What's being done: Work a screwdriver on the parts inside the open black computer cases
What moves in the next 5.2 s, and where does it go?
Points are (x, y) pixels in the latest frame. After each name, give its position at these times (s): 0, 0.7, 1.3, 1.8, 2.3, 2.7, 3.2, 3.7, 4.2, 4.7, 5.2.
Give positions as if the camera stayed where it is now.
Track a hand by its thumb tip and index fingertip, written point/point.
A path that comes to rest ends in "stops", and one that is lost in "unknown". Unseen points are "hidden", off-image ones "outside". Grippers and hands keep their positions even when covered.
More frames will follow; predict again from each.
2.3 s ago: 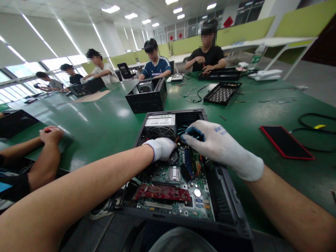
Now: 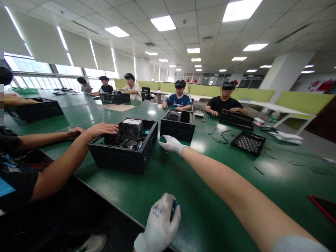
black computer case with dark motherboard: (178, 125) (177, 127) (200, 162) (244, 209) (250, 220) (260, 231) (256, 228) (262, 230) (260, 228) (245, 231) (245, 231)
black CPU cooler fan: hidden hidden (257, 203) (257, 203) (257, 203) (219, 198) (237, 197) (244, 183) hidden hidden hidden
left hand: (175, 204)/(177, 203) (175, 207)/(174, 206) (179, 205)/(178, 204) (238, 230)/(233, 234) outside outside outside outside (253, 251)/(252, 249) (215, 202)/(215, 191) (206, 196)/(209, 186)

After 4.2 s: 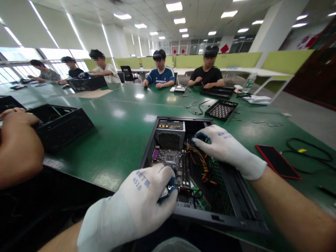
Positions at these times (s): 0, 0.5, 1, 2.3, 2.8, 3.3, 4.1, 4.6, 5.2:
black computer case with dark motherboard: (188, 172) (188, 177) (188, 177) (188, 177) (188, 177) (188, 177) (189, 175) (161, 152) (100, 127)
left hand: (172, 186)/(171, 185) (174, 163)/(177, 154) (170, 160)/(175, 152) (170, 162)/(173, 156) (169, 165)/(174, 157) (170, 164)/(173, 156) (183, 161)/(182, 152) (142, 175)/(145, 168) (138, 183)/(146, 178)
right hand: (192, 139)/(196, 138) (198, 138)/(199, 138) (197, 142)/(198, 140) (197, 143)/(198, 140) (198, 144)/(198, 142) (199, 143)/(199, 141) (219, 149)/(224, 135) (192, 142)/(193, 134) (122, 133)/(123, 128)

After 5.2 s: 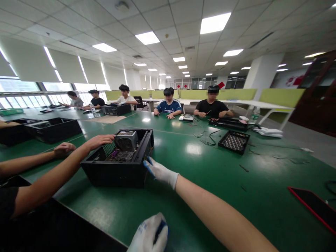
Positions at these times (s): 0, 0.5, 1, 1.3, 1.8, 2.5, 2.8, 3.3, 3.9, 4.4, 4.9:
black computer case with dark motherboard: (121, 158) (93, 156) stops
left hand: (156, 236)/(165, 228) (184, 216)/(183, 220) (211, 198)/(208, 202) (210, 199)/(208, 202) (210, 201)/(208, 204) stops
right hand: (142, 166)/(142, 159) (204, 200)/(201, 186) (220, 206)/(214, 195) (221, 208)/(215, 197) (220, 210)/(214, 197) stops

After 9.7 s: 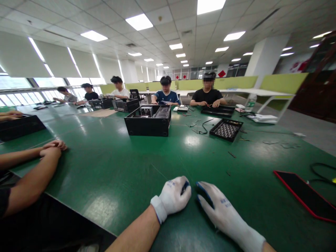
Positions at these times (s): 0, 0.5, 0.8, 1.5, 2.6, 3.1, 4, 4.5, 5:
black computer case with blue motherboard: (149, 120) (149, 120) (149, 122) (154, 128) (179, 221) (175, 215) (180, 214) stops
silver CPU heatsink: hidden hidden hidden hidden (148, 185) (151, 178) (171, 158) (173, 156) (173, 156)
left hand: (189, 186)/(188, 189) (163, 148)/(164, 144) (155, 128)/(153, 122) (158, 136)/(156, 132) outside outside (165, 215)/(158, 209) (157, 183)/(163, 176) (159, 190)/(163, 179)
right hand: (199, 196)/(197, 185) (199, 195)/(197, 184) (199, 195)/(196, 184) (198, 192)/(196, 181) (170, 191)/(167, 173) (153, 193)/(156, 175) (170, 160)/(174, 156) (193, 166)/(188, 157) (196, 170)/(189, 156)

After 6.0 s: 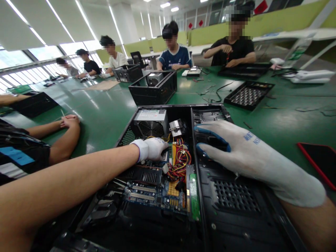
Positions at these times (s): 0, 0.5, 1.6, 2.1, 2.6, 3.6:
black computer case with blue motherboard: (178, 178) (178, 178) (172, 169) (124, 161) (93, 142) (48, 116)
black computer case with grey power supply: (153, 88) (153, 88) (153, 88) (153, 88) (153, 88) (149, 97)
left hand: (162, 159)/(167, 150) (161, 161)/(165, 151) (160, 150)/(159, 146) (64, 158)/(87, 154) (128, 178)/(135, 177) (137, 167)/(140, 168)
right hand: (200, 148)/(193, 131) (199, 146)/(194, 131) (243, 161)/(239, 142) (170, 144)/(172, 131) unknown

